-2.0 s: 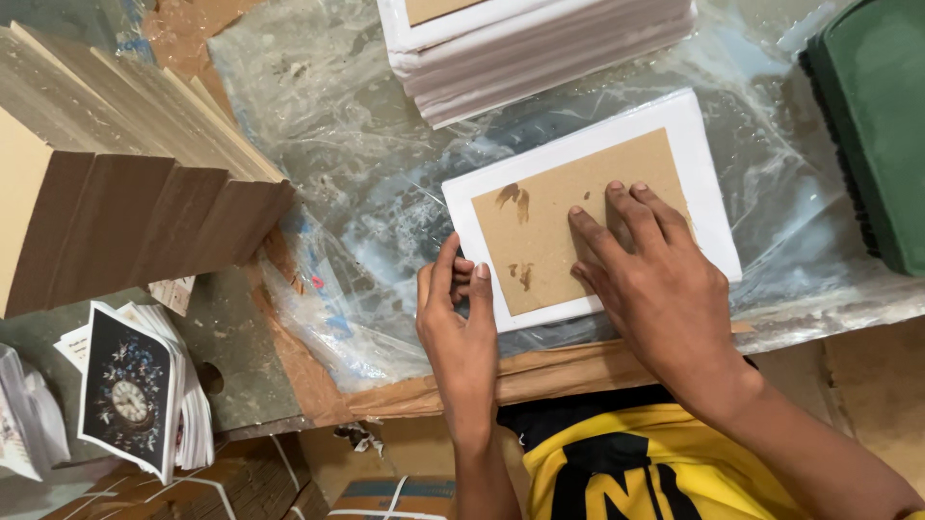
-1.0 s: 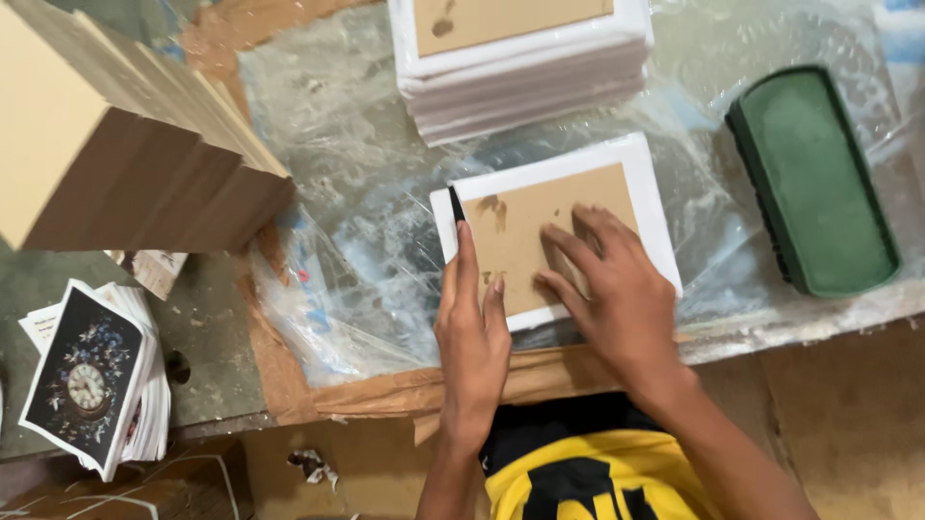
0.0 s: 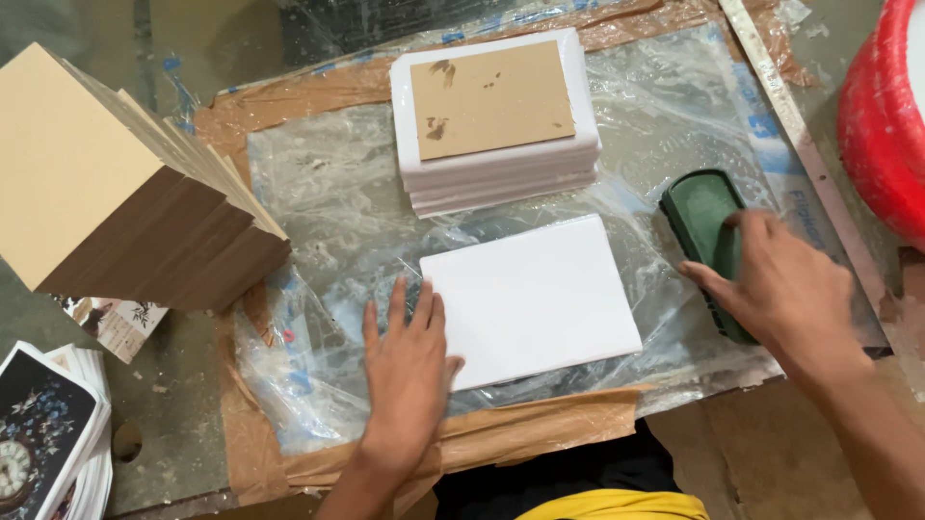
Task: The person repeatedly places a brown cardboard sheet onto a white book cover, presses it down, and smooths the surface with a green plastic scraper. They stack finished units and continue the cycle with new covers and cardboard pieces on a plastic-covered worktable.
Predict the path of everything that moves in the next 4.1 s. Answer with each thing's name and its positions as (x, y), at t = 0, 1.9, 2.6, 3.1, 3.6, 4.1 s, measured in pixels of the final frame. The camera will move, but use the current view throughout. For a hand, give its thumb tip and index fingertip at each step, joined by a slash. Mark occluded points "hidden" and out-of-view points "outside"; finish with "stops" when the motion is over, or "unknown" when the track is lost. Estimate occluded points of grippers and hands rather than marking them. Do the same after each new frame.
green plastic brush: (715, 248) (690, 226) stops
brown cardboard sheet with long glue streak: (65, 162) (65, 201) (529, 313) (517, 311) (517, 311) (502, 310)
left hand: (460, 349)/(436, 278) (188, 171)/(121, 190) (483, 384)/(496, 342) (480, 399)/(490, 345) (476, 397)/(493, 346) (434, 350)/(408, 320)
right hand: (687, 265)/(740, 211) (643, 344)/(653, 298) (588, 332)/(604, 282) (580, 343)/(589, 295) (582, 341)/(588, 293) (520, 333)/(516, 284)

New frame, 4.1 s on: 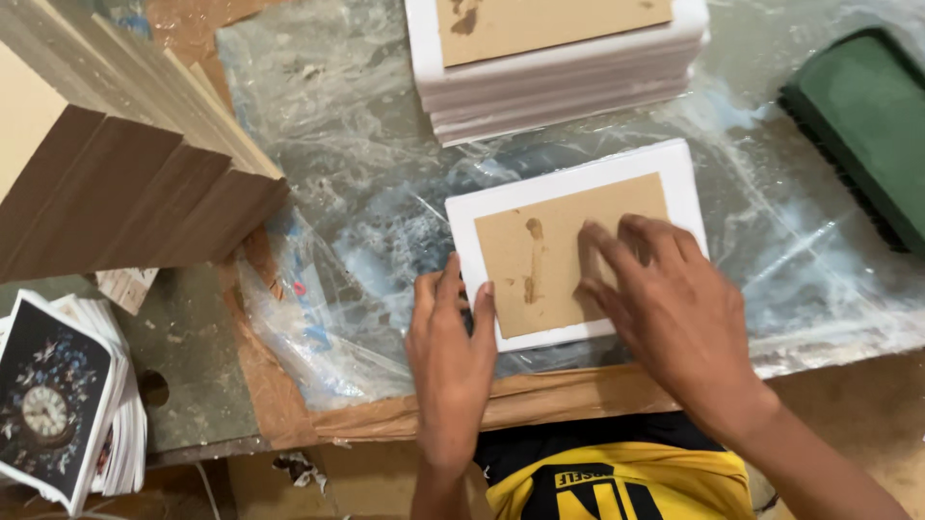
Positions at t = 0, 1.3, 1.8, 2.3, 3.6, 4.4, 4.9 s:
green plastic brush: (867, 133) (867, 133) (867, 133) (867, 133) outside (816, 85) (924, 186)
brown cardboard sheet with long glue streak: (575, 256) (586, 257) (588, 250) (584, 244) outside stops
white paper cover sheet: (577, 247) (589, 247) (593, 243) (589, 239) outside stops
left hand: (485, 294)/(456, 257) (493, 240)/(455, 212) (498, 232)/(464, 211) (483, 229)/(471, 235) (511, 235)/(518, 123) (498, 285)/(489, 199) (503, 283)/(495, 195)
right hand: (593, 285)/(597, 225) (585, 290)/(596, 236) (589, 286)/(601, 231) (584, 275)/(599, 221) (918, 174)/outside (747, 164)/(819, 92) (796, 218)/outside

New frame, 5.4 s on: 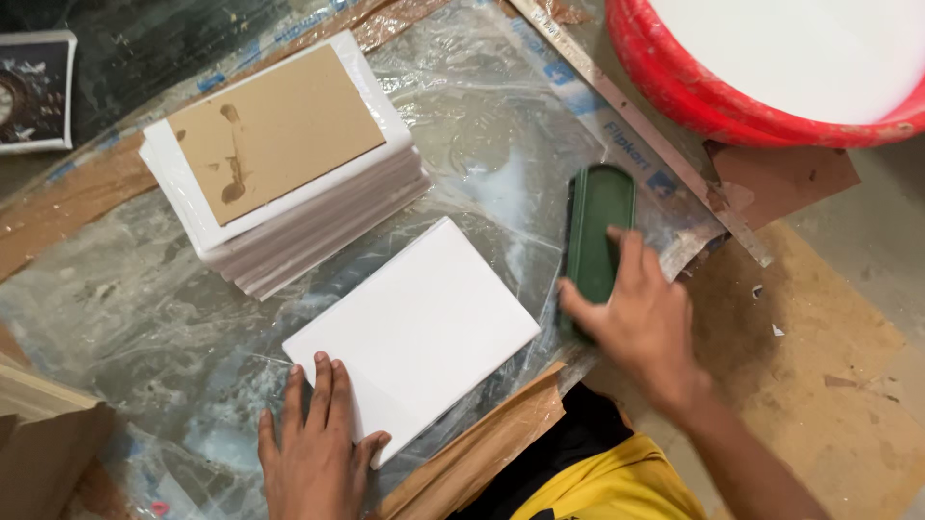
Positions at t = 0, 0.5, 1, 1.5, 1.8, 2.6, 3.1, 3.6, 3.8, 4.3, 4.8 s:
green plastic brush: (597, 246) (488, 213) (360, 347) (453, 284) (232, 487) (523, 205) stops
brown cardboard sheet with short glue smear: outside outside outside outside outside outside (403, 359) stops
left hand: (384, 432)/(335, 358) (379, 434)/(327, 361) (381, 434)/(331, 368) (510, 391)/(484, 341) (561, 388)/(554, 345) outside (372, 439)/(365, 409) (399, 452)/(395, 400) (398, 457)/(394, 402) (388, 464)/(392, 402) (388, 465)/(394, 403)
right hand: (556, 284)/(612, 224) (506, 267)/(496, 198) (395, 396)/(372, 320) (456, 334)/(455, 243) outside/(233, 433) (516, 340)/(501, 302) (510, 325)/(496, 285) (498, 336)/(473, 300) (492, 342)/(463, 302) (491, 348)/(455, 303) (484, 347)/(454, 305)

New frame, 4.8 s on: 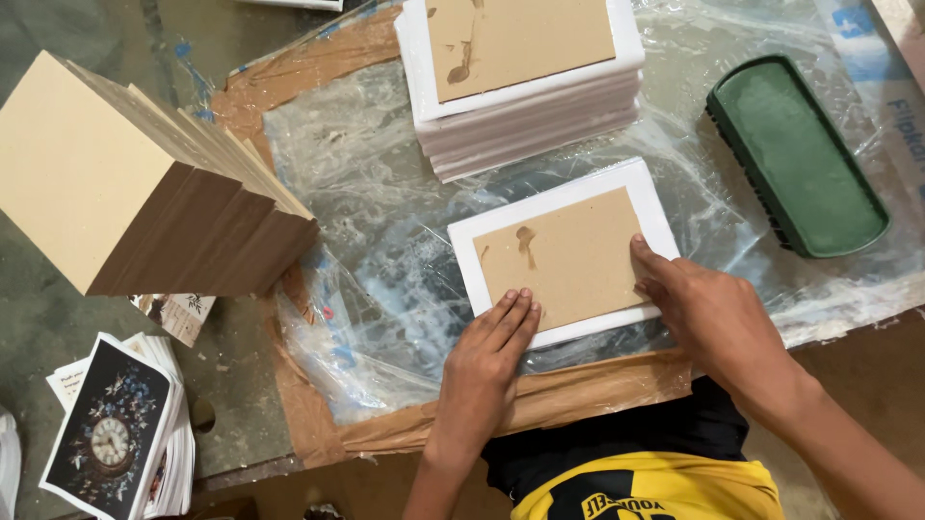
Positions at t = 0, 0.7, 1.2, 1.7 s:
left hand: (507, 353)/(534, 305) (493, 308)/(455, 271) (486, 313)/(460, 276) (492, 326)/(460, 291)
right hand: (644, 296)/(632, 241) (568, 296)/(560, 252) stops

